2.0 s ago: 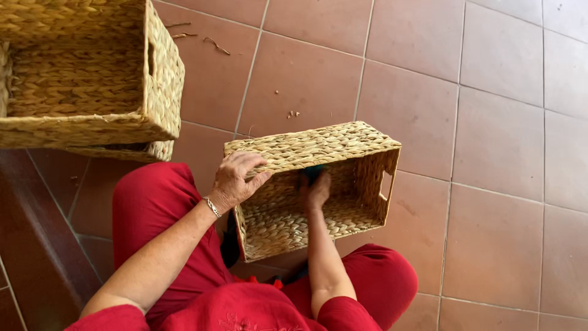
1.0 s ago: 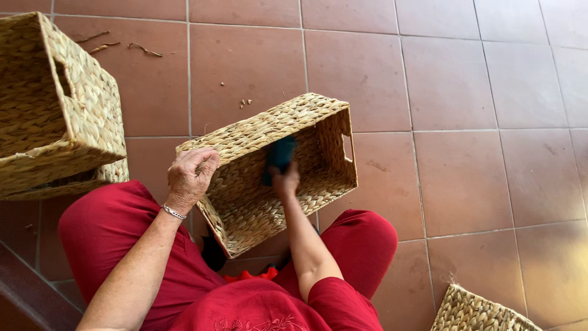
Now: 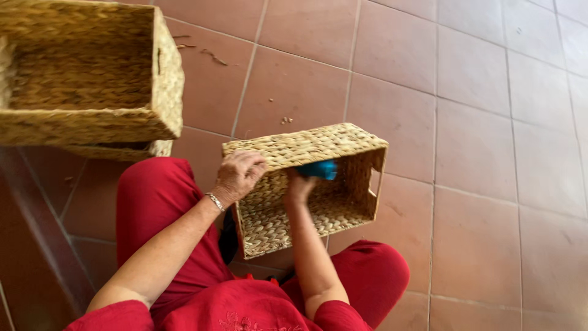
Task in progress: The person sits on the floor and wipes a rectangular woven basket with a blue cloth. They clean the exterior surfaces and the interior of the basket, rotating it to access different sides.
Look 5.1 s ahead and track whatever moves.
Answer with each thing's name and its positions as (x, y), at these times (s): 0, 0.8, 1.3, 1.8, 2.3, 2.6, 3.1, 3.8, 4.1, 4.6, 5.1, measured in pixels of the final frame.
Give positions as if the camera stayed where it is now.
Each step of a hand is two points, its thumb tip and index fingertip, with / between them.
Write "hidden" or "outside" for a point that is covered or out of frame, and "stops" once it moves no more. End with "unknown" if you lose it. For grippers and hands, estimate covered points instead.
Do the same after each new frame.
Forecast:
rectangular woven basket: (306, 187) (305, 178) (306, 183) (306, 186) (305, 185) (304, 184) (319, 202) (303, 186) (309, 189) (310, 193) (311, 193)
blue cloth: (317, 170) (295, 173) (341, 174) (345, 201) (352, 176) (358, 210) (409, 193) (399, 199) (255, 172) (411, 200) (278, 175)
left hand: (265, 167)/(262, 161) (269, 171)/(266, 164) (265, 168)/(262, 163) (261, 175)/(258, 170) (259, 177)/(257, 171) (260, 186)/(259, 179) (262, 240)/(281, 234) (249, 175)/(238, 161) (238, 175)/(233, 167) (248, 180)/(241, 166) (239, 174)/(241, 166)
right hand: (295, 159)/(310, 151) (284, 159)/(285, 150) (331, 168)/(360, 161) (347, 207)/(351, 202) (355, 184)/(362, 176) (365, 219)/(367, 207) (409, 208)/(429, 198) (378, 210)/(403, 202) (255, 203)/(260, 180) (396, 211)/(418, 206) (293, 201)/(294, 182)

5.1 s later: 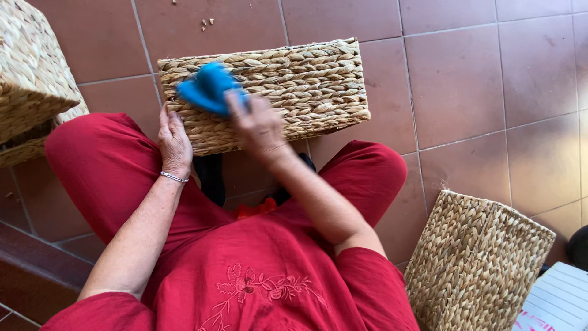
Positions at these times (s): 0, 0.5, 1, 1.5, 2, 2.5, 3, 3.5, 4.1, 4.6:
rectangular woven basket: (265, 96) (268, 90) (276, 77) (266, 76) (266, 73) (271, 73) (270, 69) (270, 77) (262, 95) (262, 94)
blue cloth: (211, 90) (327, 48) (211, 61) (354, 23) (357, 32) (207, 81) (371, 44) (239, 78) (329, 62) (304, 64)
left hand: (172, 109)/(170, 98) (166, 105)/(177, 93) (174, 90)/(180, 84) (176, 77)/(174, 72) (174, 74)/(174, 71) (176, 69)/(170, 66) (186, 74)/(172, 71) (187, 83)/(174, 77) (176, 102)/(169, 96) (170, 104)/(169, 97)
right hand: (246, 113)/(233, 91) (315, 76)/(338, 54) (238, 84)/(226, 57) (350, 47)/(370, 29) (350, 58)/(374, 40) (230, 108)/(222, 76) (365, 62)/(390, 46) (252, 112)/(251, 79) (315, 93)/(337, 69) (315, 92)/(323, 65)

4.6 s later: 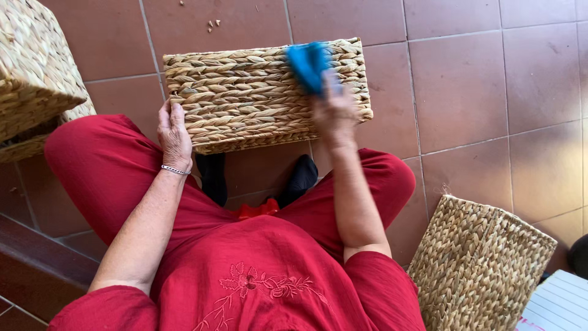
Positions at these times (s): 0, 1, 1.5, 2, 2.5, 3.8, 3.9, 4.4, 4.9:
rectangular woven basket: (267, 96) (271, 104) (286, 77) (289, 73) (301, 100) (315, 112) (312, 118) (313, 117) (305, 124)
blue cloth: (310, 67) (379, 74) (427, 54) (219, 100) (279, 73) (230, 117) (249, 101) (348, 61) (392, 62)
left hand: (176, 103)/(175, 96) (205, 134)/(178, 112) (200, 112)/(177, 88) (196, 85)/(206, 72) (213, 73)/(215, 71) (215, 61)/(246, 67) (221, 66)/(249, 71) (224, 61)/(254, 68) (237, 79)/(251, 75)
right hand: (319, 95)/(329, 68) (372, 92)/(390, 81) (421, 73)/(430, 58) (233, 149)/(249, 109) (312, 110)/(306, 79) (239, 165)/(247, 135) (277, 136)/(283, 108) (325, 103)/(358, 77) (379, 96)/(416, 73)

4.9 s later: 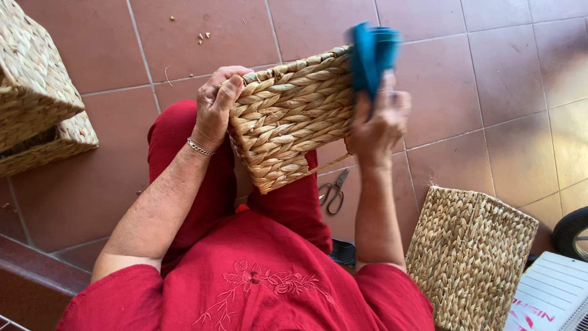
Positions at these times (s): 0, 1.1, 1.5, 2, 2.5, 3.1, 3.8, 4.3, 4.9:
rectangular woven basket: (299, 118) (298, 113) (299, 109) (301, 114) (303, 114) (298, 109) (196, 78) (179, 99) (185, 94)
blue cloth: (372, 59) (333, 57) (213, 132) (352, 28) (297, 119) (387, 92) (276, 21) (276, 63) (299, 60)
left hand: (235, 78)/(247, 76) (209, 72)/(240, 77) (216, 72)/(241, 73) (239, 82)/(246, 76) (223, 82)/(238, 81) (227, 82)/(238, 78) (91, 61)/(109, 62) (60, 77)/(76, 90) (61, 80)/(76, 94)
right hand: (363, 90)/(394, 67) (316, 96)/(345, 70) (233, 168)/(230, 135) (348, 61)/(374, 33) (297, 161)/(311, 131) (389, 104)/(395, 90) (283, 37)/(282, 34) (275, 63)/(281, 62) (298, 53)/(300, 56)

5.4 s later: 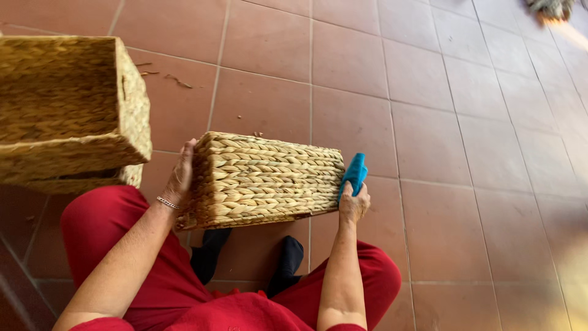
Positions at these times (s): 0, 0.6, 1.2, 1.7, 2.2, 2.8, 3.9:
rectangular woven basket: (262, 181) (267, 183) (272, 185) (269, 196) stops
blue cloth: (354, 177) (243, 158) (346, 159) (245, 176) (271, 176) (346, 173) (360, 186)
left hand: (189, 144)/(195, 143) (209, 156)/(187, 142) (201, 165)/(199, 155) (185, 178)/(192, 168) (183, 178)/(188, 165) (193, 176)/(192, 165) (210, 183)/(193, 166)
right hand: (348, 181)/(363, 179) (242, 187)/(253, 165) (332, 171)/(357, 161) (268, 190)/(262, 172) (269, 199)/(279, 179) (339, 183)/(359, 172) (361, 182)/(358, 180)

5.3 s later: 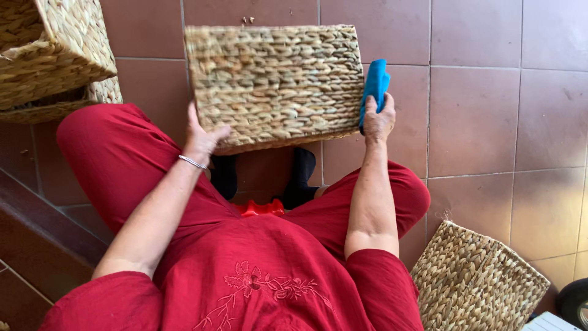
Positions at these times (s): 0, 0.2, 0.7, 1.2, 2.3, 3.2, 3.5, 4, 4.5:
rectangular woven basket: (276, 88) (284, 92) (284, 93) (287, 88) (287, 80) (287, 77) (285, 75) (288, 75) (290, 75)
blue cloth: (375, 90) (356, 84) (312, 80) (241, 61) (243, 108) (237, 99) (275, 78) (348, 70) (322, 69)
left hand: (230, 124)/(202, 92) (226, 114)/(205, 101) (213, 107)/(206, 96) (210, 104)/(207, 95) (210, 93)/(207, 83) (209, 87)/(204, 79) (218, 89)/(208, 70) (214, 85)/(206, 79) (214, 87)/(206, 82)
right hand: (370, 91)/(385, 85) (338, 93)/(365, 80) (321, 99)/(322, 75) (241, 87)/(245, 52) (259, 130)/(253, 103) (243, 133)/(242, 98) (281, 105)/(287, 75) (330, 89)/(367, 70) (305, 90)/(339, 67)

